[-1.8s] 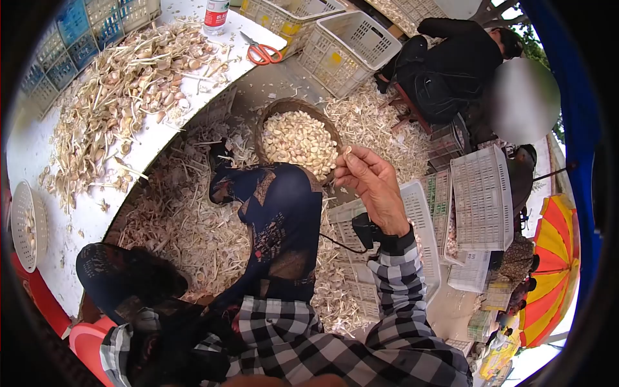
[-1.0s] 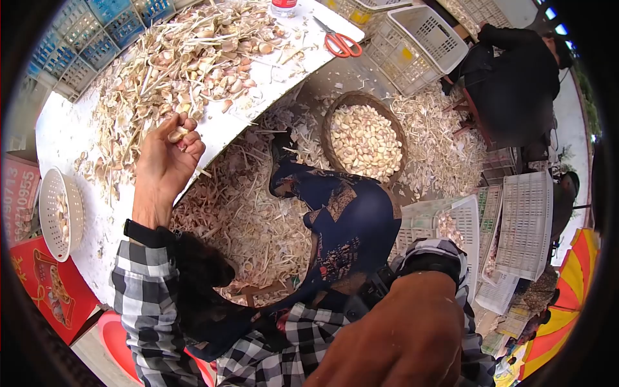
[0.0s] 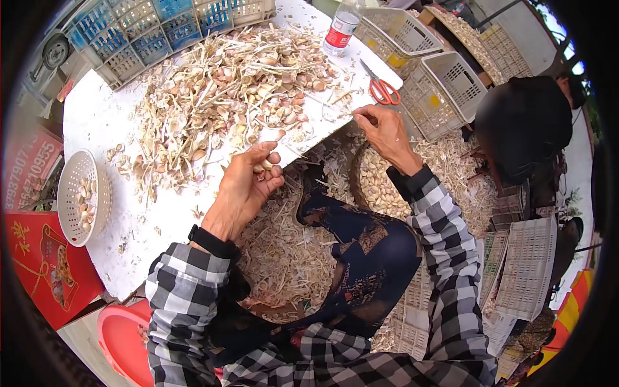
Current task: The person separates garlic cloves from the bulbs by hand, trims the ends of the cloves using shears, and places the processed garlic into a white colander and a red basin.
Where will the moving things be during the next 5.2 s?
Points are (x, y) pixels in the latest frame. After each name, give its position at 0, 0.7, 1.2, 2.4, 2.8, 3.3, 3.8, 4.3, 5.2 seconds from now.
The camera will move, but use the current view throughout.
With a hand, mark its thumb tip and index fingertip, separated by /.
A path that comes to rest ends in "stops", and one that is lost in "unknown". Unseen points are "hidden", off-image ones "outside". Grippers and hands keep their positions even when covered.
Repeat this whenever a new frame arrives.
orange-handled scissors: (379, 85) (379, 85) (375, 77) (281, 171) (271, 170) (276, 172) (294, 177) (305, 184) (306, 93)
handful of garlic cloves: (263, 165) (265, 165) (276, 167) hidden hidden hidden (258, 145) (273, 159) (259, 169)
left hand: (265, 150)/(273, 147) (263, 145)/(274, 147) (273, 147)/(285, 149) (257, 140)/(259, 138) (259, 137)/(259, 142) (267, 140)/(268, 143) (264, 144)/(261, 134) (277, 155)/(274, 152) (251, 146)/(268, 148)
right hand: (362, 118)/(359, 114) (322, 97)/(323, 85) (369, 80)/(370, 78) (292, 188)/(309, 180) (281, 187)/(297, 178) (285, 188)/(303, 180) (285, 194)/(306, 184) (289, 191)/(304, 206) (288, 111)/(288, 95)

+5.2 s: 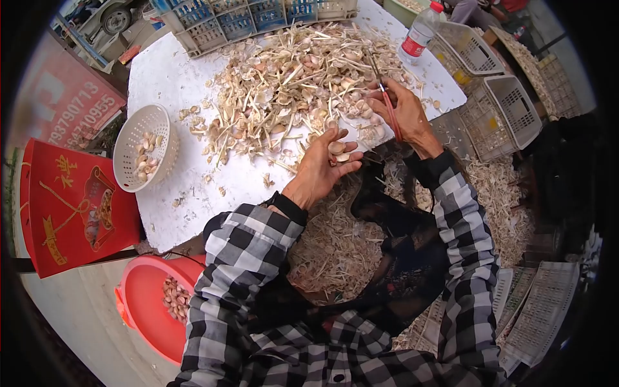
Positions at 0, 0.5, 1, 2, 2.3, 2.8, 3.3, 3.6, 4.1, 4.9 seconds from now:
orange-handled scissors: (384, 93) (381, 103) (385, 108) (378, 125) (365, 147) (379, 136) (384, 129) (373, 132) (386, 130) (377, 100)
handful of garlic cloves: (338, 151) (341, 152) (348, 144) (337, 143) (330, 136) (331, 138) (350, 155) (348, 156) (350, 151) (336, 148)
left hand: (335, 129)/(348, 135) (341, 132)/(348, 137) (342, 124)/(357, 128) (339, 121)/(347, 123) (334, 117)/(339, 121) (338, 120)/(341, 123) (351, 133)/(356, 142) (349, 130)/(356, 142) (352, 130)/(356, 143) (333, 125)/(343, 131)
right hand: (372, 104)/(372, 91) (374, 110)/(379, 97) (360, 121)/(359, 95) (364, 129)/(368, 111) (357, 149)/(364, 132) (367, 136)/(369, 141) (365, 136)/(362, 120) (360, 139)/(361, 126) (370, 133)/(372, 119) (376, 108)/(380, 99)

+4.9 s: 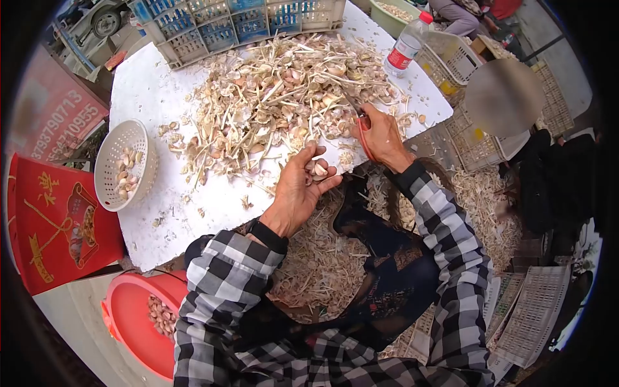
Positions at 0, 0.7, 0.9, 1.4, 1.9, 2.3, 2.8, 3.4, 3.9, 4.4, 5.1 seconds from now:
orange-handled scissors: (360, 117) (365, 136) (367, 138) (343, 117) (366, 112) (349, 120) (364, 142) (331, 172) (342, 162) (358, 160) (347, 171)
handful of garlic cloves: (316, 170) (333, 169) (332, 171) (326, 171) (320, 171) (320, 171) (319, 170) (307, 166) (277, 154) (123, 170) (127, 169)
left hand: (313, 147)/(323, 152) (328, 147)/(342, 145) (331, 149)/(344, 148) (320, 148)/(327, 152) (315, 150)/(321, 150) (314, 150)/(324, 148) (319, 147)/(328, 157) (293, 137)/(304, 149) (258, 128)/(271, 135) (99, 145)/(104, 148) (257, 148)/(255, 146)
right hand: (358, 126)/(362, 116) (342, 144)/(344, 125) (343, 147)/(345, 129) (339, 119)/(343, 106) (358, 115)/(361, 103) (340, 128)/(347, 115) (341, 153)/(341, 134) (324, 179)/(332, 156) (328, 159)/(338, 167) (344, 155)/(347, 169) (334, 175)/(342, 167)

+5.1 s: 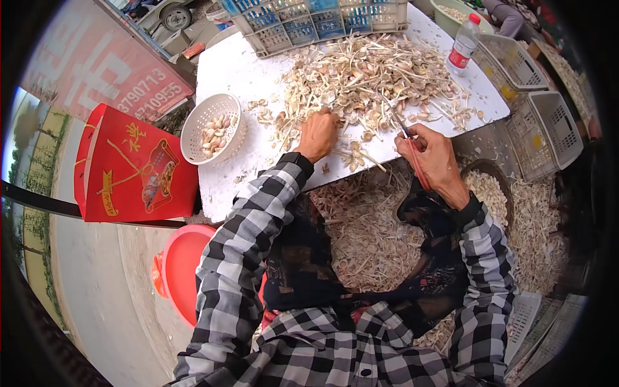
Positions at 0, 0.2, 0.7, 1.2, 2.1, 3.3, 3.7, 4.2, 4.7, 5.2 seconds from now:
orange-handled scissors: (410, 142) (406, 142) (418, 133) (424, 132) (417, 133) (416, 132) (409, 119) (412, 124) (500, 156) (443, 135)
handful of garlic cloves: hidden hidden hidden hidden (363, 127) (363, 120) (370, 127) (384, 132) hidden hidden
left hand: (336, 125)/(335, 123) (340, 127)/(338, 123) (354, 104)/(355, 103) (353, 122)/(349, 116) (373, 113)/(373, 111) (356, 100)/(361, 109) (373, 116)/(380, 110) (395, 137)/(398, 108) (350, 96)/(351, 98) (373, 129)/(364, 119)
right hand: (399, 143)/(407, 140) (398, 146)/(406, 142) (406, 135)/(411, 134) (412, 132)/(415, 134) (404, 134)/(408, 132) (409, 133)/(420, 132) (396, 121)/(400, 117) (396, 127)/(398, 119) (496, 148)/(502, 143) (441, 138)/(447, 132)

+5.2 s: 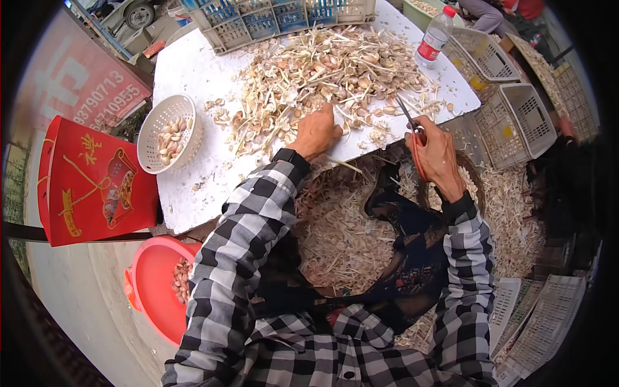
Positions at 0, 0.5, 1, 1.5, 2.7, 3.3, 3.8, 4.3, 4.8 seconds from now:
orange-handled scissors: (414, 132) (390, 122) (401, 117) (416, 124) stops
handful of garlic cloves: hidden hidden hidden hidden (307, 115) (321, 119) (316, 118) (336, 131) (339, 125)
left hand: (337, 125)/(327, 115) (307, 109)/(307, 109) (317, 132)/(315, 121) (320, 107)/(321, 113) (304, 89)/(303, 103) (322, 101)/(326, 101) (318, 99)/(322, 99) (342, 110)/(346, 117) (340, 111)/(341, 123)
right hand: (411, 134)/(417, 128) (389, 128)/(396, 118) (401, 123)/(408, 111) (361, 123)/(363, 111) (394, 109)/(397, 104) (370, 114)/(373, 114) (352, 121)/(352, 112) (350, 109)/(347, 112) (350, 114)/(349, 119)

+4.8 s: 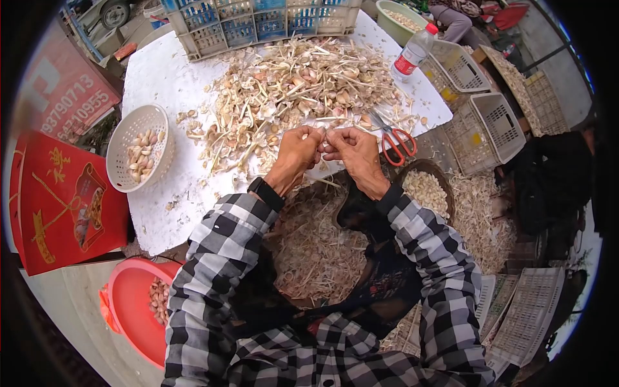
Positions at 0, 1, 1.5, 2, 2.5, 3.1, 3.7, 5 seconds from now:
handful of garlic cloves: (319, 143) (294, 134) (293, 225) hidden hidden (280, 273) outside (280, 248)
left hand: (321, 128)/(322, 141) (292, 112)/(296, 119) (329, 219)/(342, 222) outside outside (278, 247)/(296, 253) outside (276, 218)/(292, 227)
right hand: (331, 132)/(330, 137) (327, 130)/(326, 123) (355, 118)/(353, 116) (351, 124)/(348, 121) (343, 133)/(341, 129) (304, 251)/(303, 237) (269, 183)/(268, 178) (300, 199)/(296, 194)

